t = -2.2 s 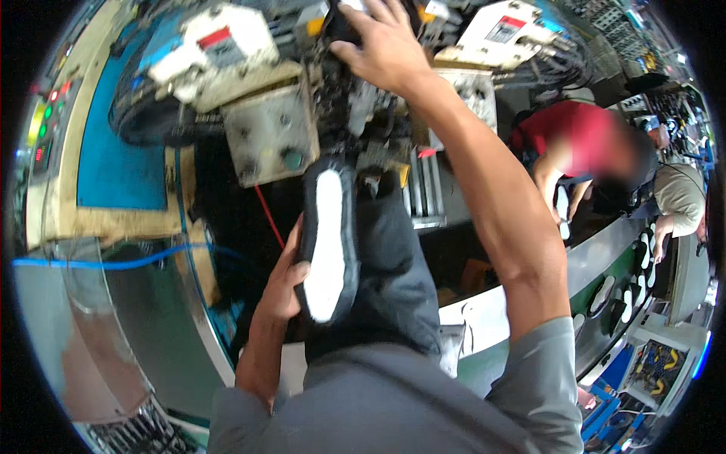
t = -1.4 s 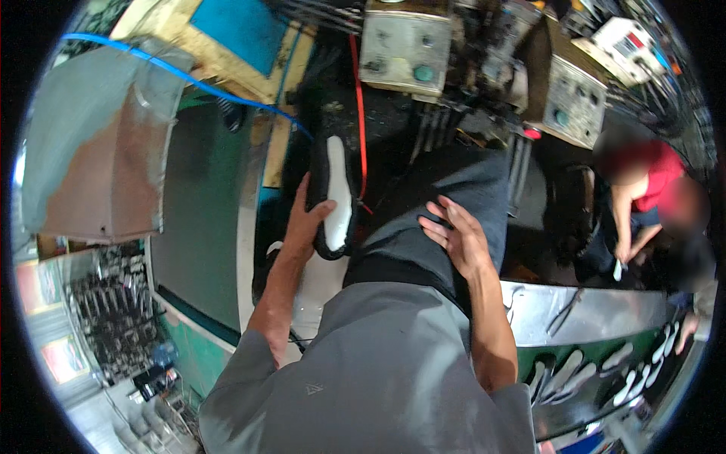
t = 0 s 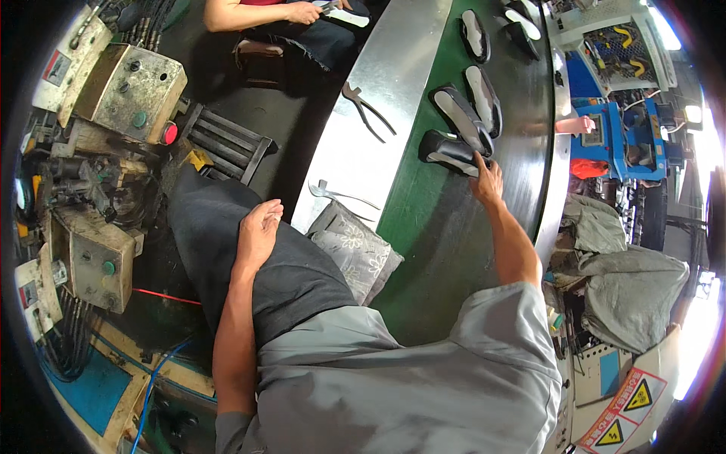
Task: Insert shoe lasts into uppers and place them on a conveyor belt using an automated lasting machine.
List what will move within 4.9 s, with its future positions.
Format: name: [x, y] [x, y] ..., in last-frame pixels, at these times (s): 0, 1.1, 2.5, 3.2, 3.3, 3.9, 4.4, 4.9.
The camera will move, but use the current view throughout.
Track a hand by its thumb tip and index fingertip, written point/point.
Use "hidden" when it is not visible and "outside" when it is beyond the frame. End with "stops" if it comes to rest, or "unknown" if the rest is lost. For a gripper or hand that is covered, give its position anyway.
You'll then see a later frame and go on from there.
black shoe on last with white insole: hidden hidden hidden [39, 216] [34, 213] [66, 381] [134, 408] [112, 365]
black shoe on last with white insole: [451, 153] [182, 330] [190, 274] [135, 213] [91, 210] hidden [27, 226] hidden
left hand: [276, 218]/[279, 202] [169, 225]/[167, 210] [184, 219]/[180, 208] [46, 208]/[62, 184] [45, 196]/[57, 178] [109, 393]/[97, 342] [175, 412]/[153, 372] [160, 381]/[144, 334]
right hand: [471, 182]/[479, 153] [224, 263]/[221, 210] [278, 286]/[238, 275] [231, 250]/[192, 221] [193, 236]/[151, 211] [76, 219]/[49, 207] [81, 225]/[53, 209] [60, 218]/[40, 208]

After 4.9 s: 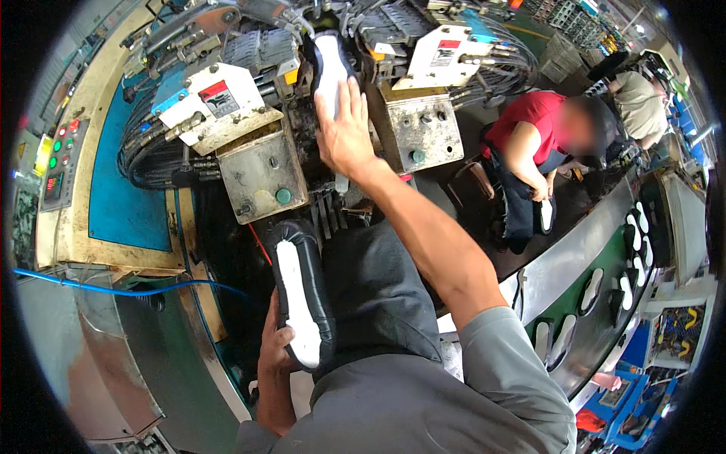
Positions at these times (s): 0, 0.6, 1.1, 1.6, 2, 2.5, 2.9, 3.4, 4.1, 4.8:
black shoe on last with white insole: [301, 295] [328, 247] [326, 260] [233, 329] [202, 319] [168, 306] [146, 296] stops
black shoe on last with white insole: [332, 77] hidden hidden [342, 126] stops
black shoe on last with white insole: [541, 340] [541, 340] [541, 340] [541, 340] [541, 340] [541, 340] [537, 352] [513, 349] [394, 314] [397, 323]
left hand: [292, 333]/[289, 280] [328, 284]/[300, 231] [337, 295]/[297, 245] [234, 328]/[215, 325] [243, 261]/[236, 247] [434, 305]/[440, 298] [422, 294]/[429, 288] [464, 322]/[473, 298] [363, 317]/[373, 287] [390, 285]/[390, 260]
right hand: [325, 127]/[320, 93] [308, 104]/[316, 64] [315, 252]/[323, 235] [367, 293]/[366, 284] [404, 293]/[402, 283] [502, 398]/[509, 401] [519, 363]/[539, 352] [500, 349]/[497, 345] [417, 310]/[406, 295] [385, 303]/[404, 265]

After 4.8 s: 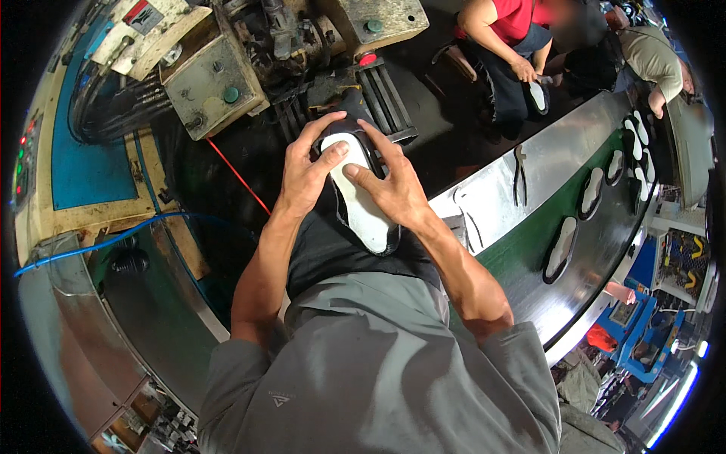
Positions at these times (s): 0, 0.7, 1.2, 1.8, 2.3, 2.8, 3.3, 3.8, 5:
black shoe on last with white insole: [270, 3] [270, 3] [270, 3] [270, 3] [270, 3] [270, 3] outside [206, 204] [258, 180]
black shoe on last with white insole: [361, 191] [359, 191] [375, 190] [379, 178] [386, 150] [385, 144] outside outside outside
left hand: [346, 146]/[344, 120] [336, 152]/[347, 128] [355, 144]/[364, 121] [367, 174]/[356, 152] [362, 160]/[343, 135] [317, 96]/[328, 104] outside [181, 232]/[199, 193] [242, 185]/[249, 177]
right hand: [346, 172]/[363, 124] [383, 153]/[372, 118] [361, 158]/[365, 116] [380, 181]/[389, 151] [388, 229]/[375, 186] [394, 224]/[382, 185] [334, 48]/outside [269, 19]/outside outside

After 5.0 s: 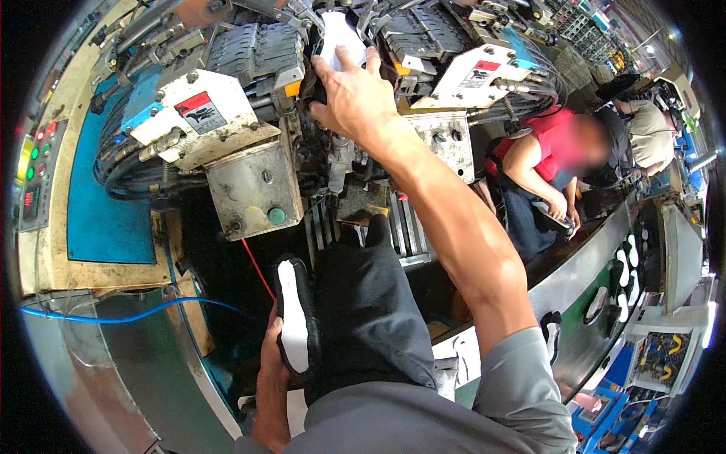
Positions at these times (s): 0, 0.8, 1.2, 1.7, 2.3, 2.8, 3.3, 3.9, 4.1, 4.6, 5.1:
black shoe on last with white insole: [295, 316] [321, 317] [275, 357] [191, 342] [127, 321] stops
black shoe on last with white insole: [340, 48] [342, 71] [343, 86] stops
black shoe on last with white insole: [530, 389] [530, 389] [526, 391] [522, 393] [517, 395] [517, 392] [442, 385] [416, 408] [413, 415] [420, 407] [424, 398]
left hand: [282, 321]/[282, 300] [312, 336]/[300, 284] [275, 367]/[258, 338] [183, 308]/[174, 293] [390, 332]/[402, 326] [446, 357]/[458, 336] [382, 324]/[384, 318] [371, 323]/[376, 307] [378, 329]/[382, 306] [377, 323]/[375, 308] [390, 321]/[390, 296]
right hand: [315, 109]/[320, 58] [352, 216]/[337, 206] [327, 302]/[323, 287] [389, 319]/[381, 308] [505, 395]/[517, 398] [496, 382]/[495, 378] [439, 341]/[420, 331] [397, 349]/[417, 303] [390, 350]/[405, 307] [388, 348]/[400, 305] [389, 344]/[400, 303]

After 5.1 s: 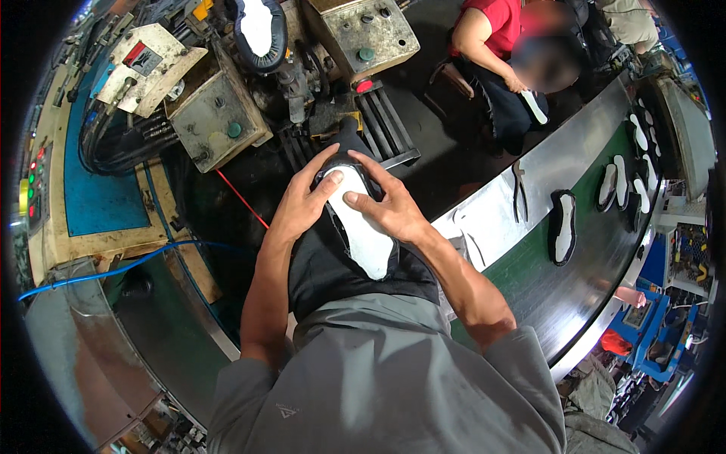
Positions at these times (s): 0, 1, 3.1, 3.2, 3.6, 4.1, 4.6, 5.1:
black shoe on last with white insole: [259, 28] [259, 28] [213, 260] [214, 263] [245, 226] [269, 171] [251, 140] [262, 221]
black shoe on last with white insole: [360, 218] [362, 220] [253, 12] [255, 13] [250, 1] outside outside outside
left hand: [338, 169]/[339, 151] [340, 165]/[348, 154] [203, 281]/[228, 246] [206, 280]/[230, 247] [237, 242]/[263, 220] [259, 193]/[282, 181] [251, 172]/[264, 149] [281, 239]/[272, 205]
right hand: [345, 198]/[350, 153] [352, 192]/[359, 157] [250, 72]/[247, 31] [250, 72]/[247, 31] [244, 58]/[237, 22] [224, 23]/outside [220, 22]/outside [276, 146]/[279, 147]

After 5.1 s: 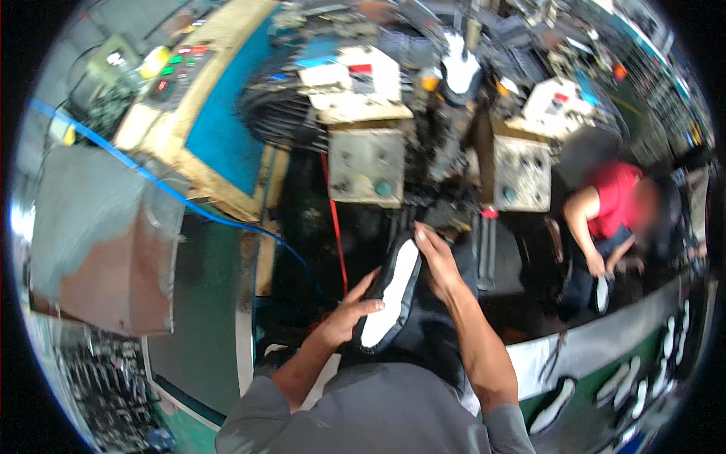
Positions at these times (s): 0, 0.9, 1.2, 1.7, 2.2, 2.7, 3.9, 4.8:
black shoe on last with white insole: [391, 293] [223, 260] stops
black shoe on last with white insole: [552, 405] [552, 405] [552, 404] [544, 403] [549, 381] [481, 371] [489, 359] [491, 362]
left hand: [381, 305]/[382, 271] [393, 251]/[397, 241] [449, 311]/[455, 303] [466, 313]/[473, 305] [526, 306]/[535, 295] [460, 281]/[466, 273] [453, 289]/[464, 276] [438, 361]/[474, 305]
right hand: [417, 233]/[412, 231] [507, 349]/[509, 344] [529, 423]/[546, 428] [534, 403]/[541, 404] [486, 352]/[501, 342] [469, 299]/[479, 284] [437, 346]/[469, 321] [435, 346]/[478, 307]

